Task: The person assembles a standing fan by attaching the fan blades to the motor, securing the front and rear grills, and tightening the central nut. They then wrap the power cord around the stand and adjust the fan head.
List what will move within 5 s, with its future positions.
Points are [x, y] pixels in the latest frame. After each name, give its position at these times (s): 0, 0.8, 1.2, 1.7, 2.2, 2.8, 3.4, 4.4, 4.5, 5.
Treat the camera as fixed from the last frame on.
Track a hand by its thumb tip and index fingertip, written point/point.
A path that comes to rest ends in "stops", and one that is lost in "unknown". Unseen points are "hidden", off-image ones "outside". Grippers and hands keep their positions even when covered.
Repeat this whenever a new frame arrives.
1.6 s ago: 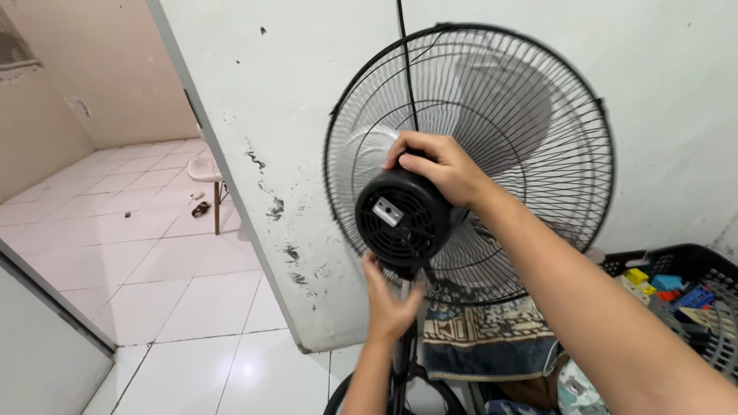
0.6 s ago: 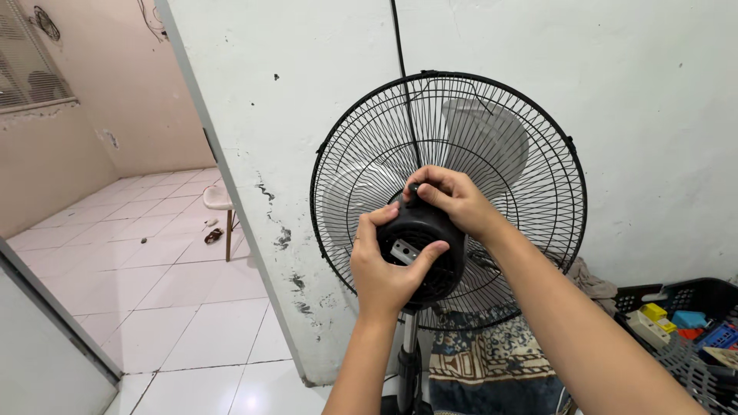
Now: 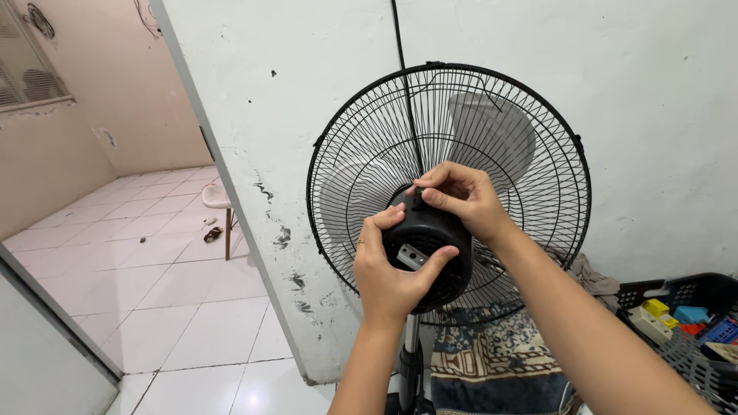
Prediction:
black standing fan: [436, 231] [422, 232] [424, 238] [424, 240] [428, 242] [425, 251] [433, 237] [415, 328] [412, 334] [432, 401]
black power cord with switch box: hidden hidden hidden hidden hidden [417, 409] [417, 409] outside outside outside
left hand: [454, 249]/[398, 218] [448, 257]/[387, 220] [408, 307]/[403, 295] [422, 302]/[400, 300] [428, 298]/[405, 292] [425, 311]/[396, 294] [422, 343]/[408, 343] outside/[391, 411] outside/[392, 414] outside
right hand: [424, 193]/[426, 191] [415, 199]/[415, 198] [421, 180]/[427, 190] [417, 181]/[422, 190] [407, 185]/[413, 191] [421, 193]/[415, 192] [476, 265]/[471, 246] outside/[409, 414] outside outside

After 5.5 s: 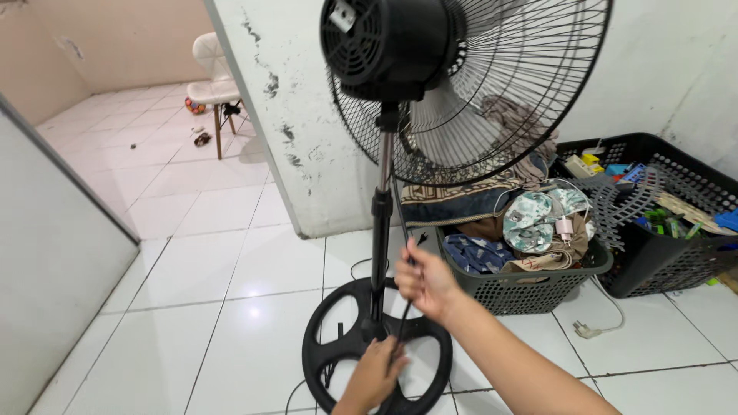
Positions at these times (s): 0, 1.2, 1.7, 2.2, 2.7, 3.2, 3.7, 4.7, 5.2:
black standing fan: [398, 86] [398, 86] [383, 99] [392, 115] [453, 116] [410, 145] [392, 140] [358, 143] [357, 162]
black power cord with switch box: [406, 311] [360, 259] [327, 336] [306, 317] [164, 258] [204, 300] [349, 339] [361, 305] [354, 315]
left hand: [405, 362]/[397, 350] [320, 274]/[332, 292] [300, 331]/[291, 321] [282, 306]/[287, 313] [33, 215]/[80, 230] [159, 232]/[75, 217] [335, 335]/[330, 331] [372, 325]/[376, 321] [386, 333]/[392, 325]
right hand: [412, 241]/[407, 260] [387, 249]/[385, 253] [366, 188]/[380, 183] [372, 187]/[376, 211] [389, 184]/[390, 204] [381, 200]/[384, 220] [379, 201]/[380, 217] [367, 202]/[369, 214] [370, 201]/[371, 209]

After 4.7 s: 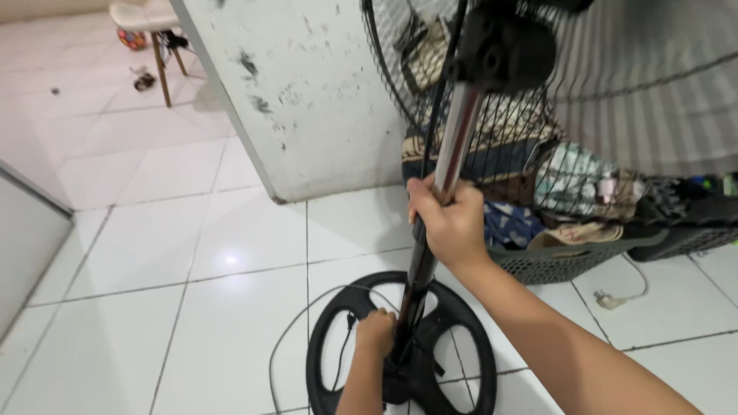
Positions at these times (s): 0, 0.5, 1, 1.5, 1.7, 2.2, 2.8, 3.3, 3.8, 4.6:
black standing fan: [490, 58] [455, 108] [471, 158] [502, 201] [504, 214] [470, 242] [511, 246] stops
black power cord with switch box: [375, 305] [361, 312] [396, 270] [333, 260] [189, 228] outside [216, 249] [249, 309] [252, 319] [252, 345]
left hand: [388, 329]/[393, 323] [400, 330]/[405, 319] [396, 263]/[398, 278] [314, 248]/[324, 263] [141, 211]/[168, 223] outside [57, 318]/[112, 338] [56, 414]/outside [188, 338]/[225, 347] [182, 338]/[214, 333]
right hand: [414, 183]/[416, 202] [418, 181]/[418, 193] [428, 193]/[433, 199] [419, 268]/[426, 287] [426, 266]/[428, 281] [415, 275]/[419, 288] [404, 367]/[416, 347] [392, 350]/[416, 335] [384, 279]/[364, 302] outside

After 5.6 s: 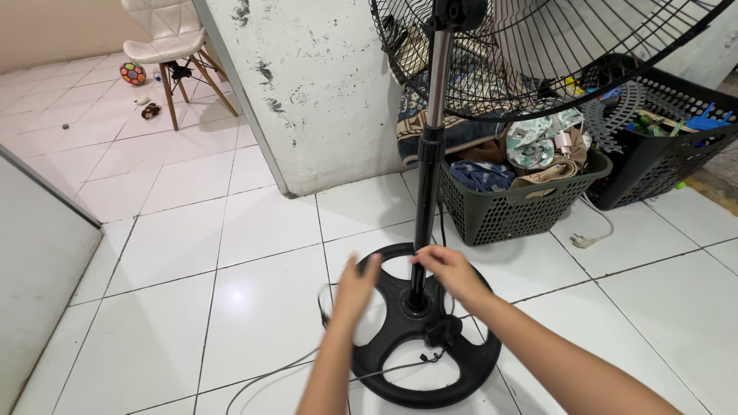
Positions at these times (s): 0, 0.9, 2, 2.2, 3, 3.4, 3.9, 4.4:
black power cord with switch box: [375, 288] [440, 257] [424, 289] [445, 278] [440, 272] [443, 264] [418, 276] [437, 265]
left hand: [378, 257]/[355, 253] [425, 291]/[429, 291] [417, 270]/[401, 277] [404, 265]/[402, 274] [406, 270]/[407, 278] [440, 285]/[431, 288] [382, 253]/[406, 265] [417, 285]/[415, 292]
right hand: [421, 253]/[414, 260] [472, 214]/[469, 216] [431, 273]/[424, 304] [461, 234]/[464, 238] [461, 232]/[469, 245] [439, 232]/[436, 242] [438, 240]/[453, 263] [442, 215]/[432, 216]

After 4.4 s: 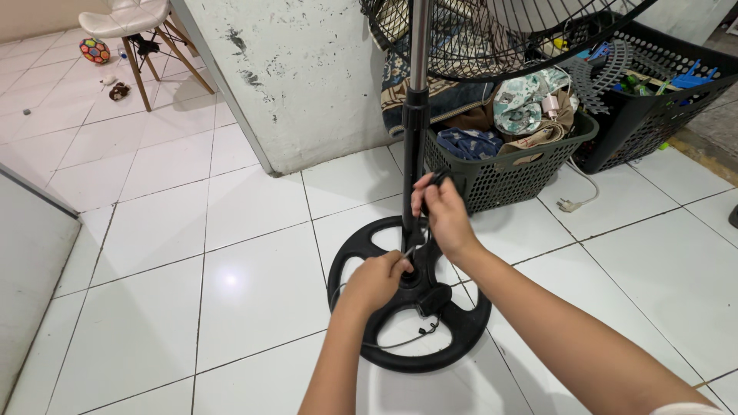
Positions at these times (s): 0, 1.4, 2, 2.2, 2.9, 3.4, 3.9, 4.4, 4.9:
black power cord with switch box: [424, 236] [428, 249] [436, 236] [424, 250] [431, 229] [428, 255] [424, 228] [424, 251] [444, 251]
left hand: [404, 258]/[403, 265] [429, 256]/[421, 267] [429, 262]/[419, 272] [429, 267]/[414, 265] [416, 259]/[408, 264] [390, 249]/[379, 255] [434, 292]/[420, 253] [405, 252]/[406, 244] [441, 275]/[411, 219]
right hand: [427, 185]/[417, 186] [418, 223]/[415, 242] [462, 172]/[441, 190] [416, 228]/[413, 256] [431, 196]/[420, 210] [441, 220]/[469, 249] [427, 180]/[416, 192] [406, 206]/[404, 218] [419, 203]/[407, 235]

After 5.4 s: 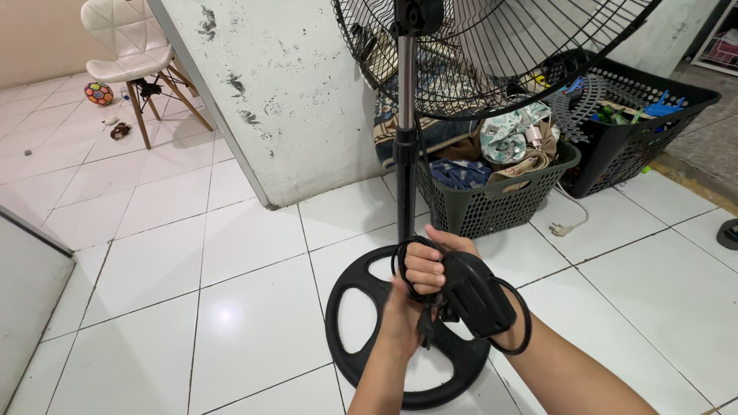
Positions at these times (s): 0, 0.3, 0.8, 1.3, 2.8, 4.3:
black power cord with switch box: [459, 288] [465, 290] [426, 279] [415, 273] outside outside
left hand: [411, 276]/[428, 258] [406, 255]/[441, 263] [412, 258]/[422, 263] [409, 263]/[407, 263] outside outside
right hand: [427, 227]/[441, 258] [435, 230]/[454, 259] [423, 240]/[430, 259] [418, 259]/[416, 261] outside outside

